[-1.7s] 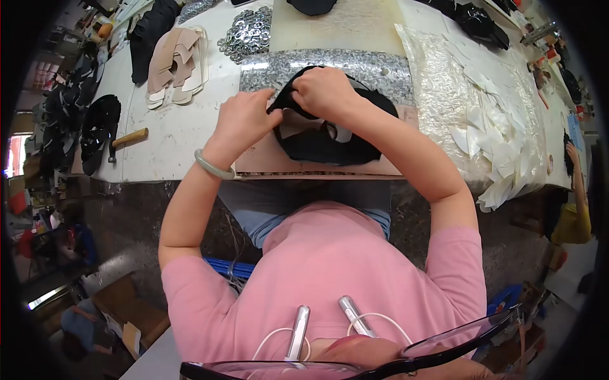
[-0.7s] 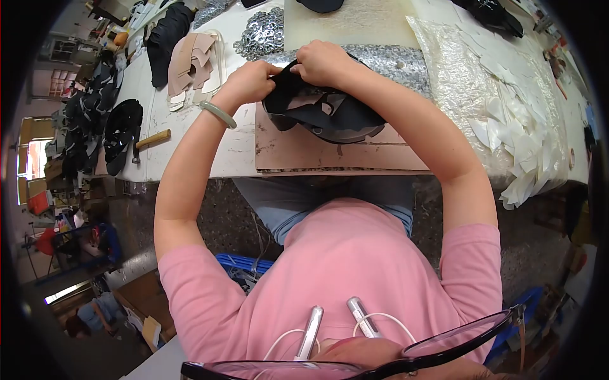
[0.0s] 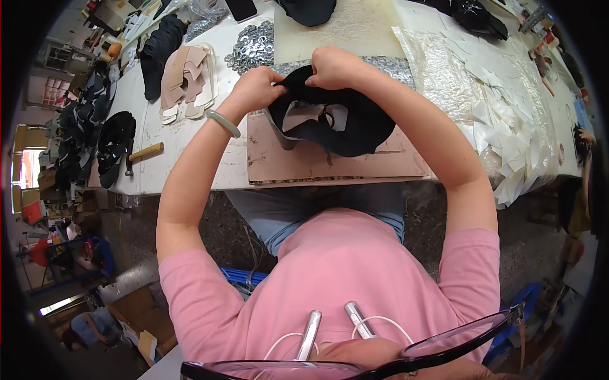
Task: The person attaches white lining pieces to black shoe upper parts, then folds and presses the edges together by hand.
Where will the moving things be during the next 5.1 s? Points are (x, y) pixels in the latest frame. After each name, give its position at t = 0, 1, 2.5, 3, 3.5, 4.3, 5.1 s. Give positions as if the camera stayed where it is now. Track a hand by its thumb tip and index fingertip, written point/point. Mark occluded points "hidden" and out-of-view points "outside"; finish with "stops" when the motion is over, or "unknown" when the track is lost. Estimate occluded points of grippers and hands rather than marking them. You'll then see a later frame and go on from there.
black patent shoe upper with lining: (331, 111) (329, 104) (334, 148) (319, 149) (309, 155) (317, 153) (325, 150)
left hand: (282, 92)/(285, 82) (298, 90)/(305, 86) (308, 150)/(328, 114) (295, 164)/(295, 126) (285, 179)/(270, 138) (279, 156)/(293, 140) (337, 119)/(335, 89)
right hand: (310, 85)/(318, 73) (320, 80)/(329, 66) (355, 141)/(351, 132) (325, 120)/(313, 129) (315, 127)/(318, 122) (311, 123)/(329, 118) (340, 115)/(354, 124)

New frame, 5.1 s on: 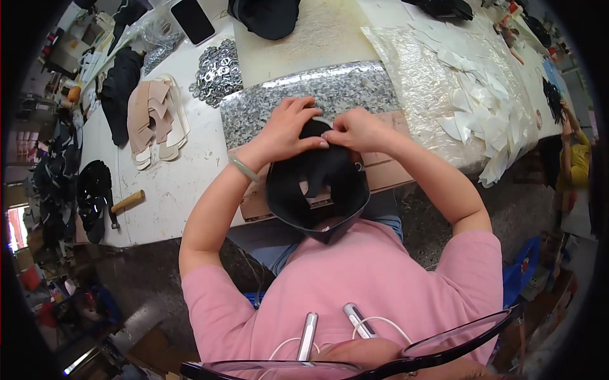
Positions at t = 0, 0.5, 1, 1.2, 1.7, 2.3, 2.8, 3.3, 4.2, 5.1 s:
black patent shoe upper with lining: (318, 176) (314, 145) (318, 151) (318, 146) (317, 154) (287, 157) (281, 155) (294, 131) (313, 112) (273, 130)
left hand: (323, 141)/(317, 109) (275, 136)/(264, 127) (281, 167)/(275, 149) (285, 174)/(291, 154) (301, 132)/(289, 112) (252, 129)/(270, 133) (222, 148)/(250, 140) (255, 142)/(283, 140) (278, 101)/(289, 93) (263, 122)/(263, 109)
right hand: (327, 137)/(341, 142) (332, 155)/(324, 135) (304, 125)/(313, 113) (300, 124)/(310, 112) (308, 125)/(311, 113) (322, 197)/(318, 190) (325, 212)/(328, 195) (331, 120)/(321, 128) (324, 113)/(336, 108) (307, 140)/(325, 133)

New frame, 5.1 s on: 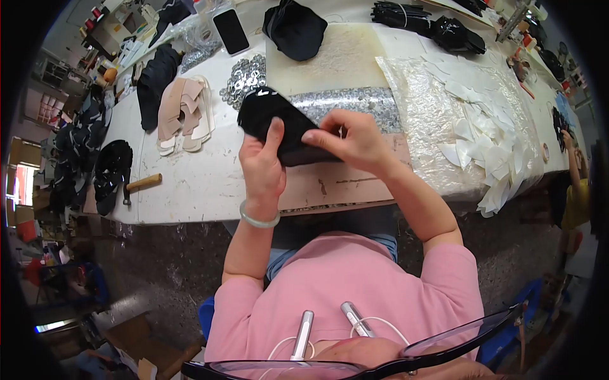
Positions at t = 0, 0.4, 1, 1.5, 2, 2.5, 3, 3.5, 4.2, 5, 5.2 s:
black patent shoe upper with lining: (284, 128) (292, 119) (269, 92) (319, 145) (320, 146) (315, 150) (307, 150) (311, 151) stops
left hand: (277, 121)/(279, 112) (290, 110)/(293, 107) (273, 111)/(278, 92) (279, 162)/(268, 130) (308, 181)/(310, 162) (308, 192)/(308, 175) (305, 186)/(306, 173) (299, 193)/(305, 180) (309, 163)/(307, 151) (306, 151)/(300, 151) (307, 150)/(302, 150)
right hand: (309, 139)/(325, 137) (312, 124)/(316, 114) (314, 117)/(308, 105) (307, 217)/(297, 180) (333, 196)/(323, 179) (328, 196)/(325, 186) (321, 169)/(323, 168) (331, 197)/(319, 183) (332, 171)/(327, 161) (330, 162)/(325, 155) (333, 165)/(322, 155)

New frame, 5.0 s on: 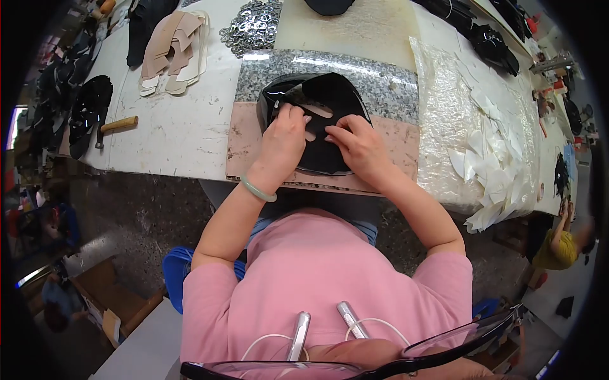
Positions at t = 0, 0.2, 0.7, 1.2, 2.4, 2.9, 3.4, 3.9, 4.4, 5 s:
black patent shoe upper with lining: (317, 119) (316, 117) (315, 120) (320, 120) (306, 111) (301, 118) (320, 89) (312, 101) (311, 117) (320, 126)
left hand: (308, 119)/(301, 117) (310, 118)/(303, 116) (293, 138)/(295, 126) (328, 202)/(339, 163) (270, 106)/(286, 99) (311, 155)/(312, 121) (315, 100)/(316, 69) (312, 89)/(310, 69) (310, 94)/(309, 82) (301, 99)/(309, 96)
right hand: (333, 138)/(330, 129) (335, 142)/(326, 128) (306, 145)/(310, 114) (367, 190)/(361, 153) (310, 168)/(320, 154) (335, 141)/(334, 140) (341, 69)/(336, 67) (325, 89)/(328, 91) (322, 92)/(325, 83) (312, 113)/(320, 88)

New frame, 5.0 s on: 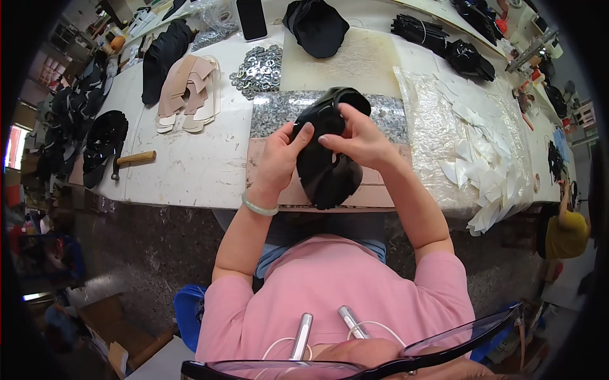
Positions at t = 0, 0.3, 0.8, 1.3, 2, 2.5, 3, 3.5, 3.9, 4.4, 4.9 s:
black patent shoe upper with lining: (327, 149) (324, 150) (327, 156) (297, 118) (268, 93) (291, 114) (312, 98) (310, 123) (303, 136) (278, 133) (282, 138)
left hand: (311, 128)/(316, 126) (311, 124)/(309, 127) (321, 143)/(324, 136) (301, 136)/(285, 115) (266, 137)/(265, 96) (282, 117)/(283, 98) (316, 113)/(310, 105) (315, 113)/(312, 109) (304, 122)/(307, 109) (278, 141)/(278, 128) (279, 160)/(272, 145)
right hand: (320, 139)/(324, 119) (320, 126)/(324, 131) (330, 111)/(336, 119) (321, 132)/(327, 129) (305, 144)/(313, 122) (310, 133)/(317, 129) (326, 110)/(328, 101) (325, 109)/(323, 103) (316, 120)/(315, 103) (299, 152)/(307, 139) (298, 175)/(308, 168)

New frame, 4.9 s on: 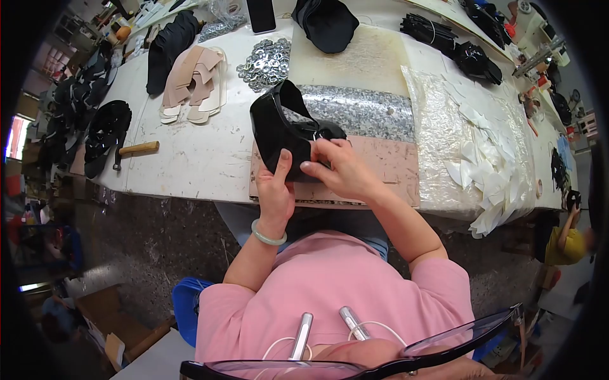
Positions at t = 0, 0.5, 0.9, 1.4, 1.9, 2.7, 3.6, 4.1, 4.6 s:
black patent shoe upper with lining: (290, 131) (289, 135) (292, 134) (313, 142) (349, 169) (336, 173) (345, 180) (337, 180) (327, 157)
left hand: (286, 153)/(280, 138) (274, 156)/(279, 147) (277, 147)/(280, 133) (305, 135)/(301, 117) (328, 166)/(315, 126) (323, 148)/(328, 148) (334, 145)/(329, 149) (314, 175)/(314, 170) (309, 169)/(305, 128)
right hand: (305, 169)/(315, 163) (300, 164)/(311, 159) (301, 155)/(314, 118) (308, 133)/(317, 134) (330, 145)/(339, 157) (334, 148)/(328, 129) (352, 174)/(353, 168) (326, 148)/(326, 140) (331, 133)/(323, 124)

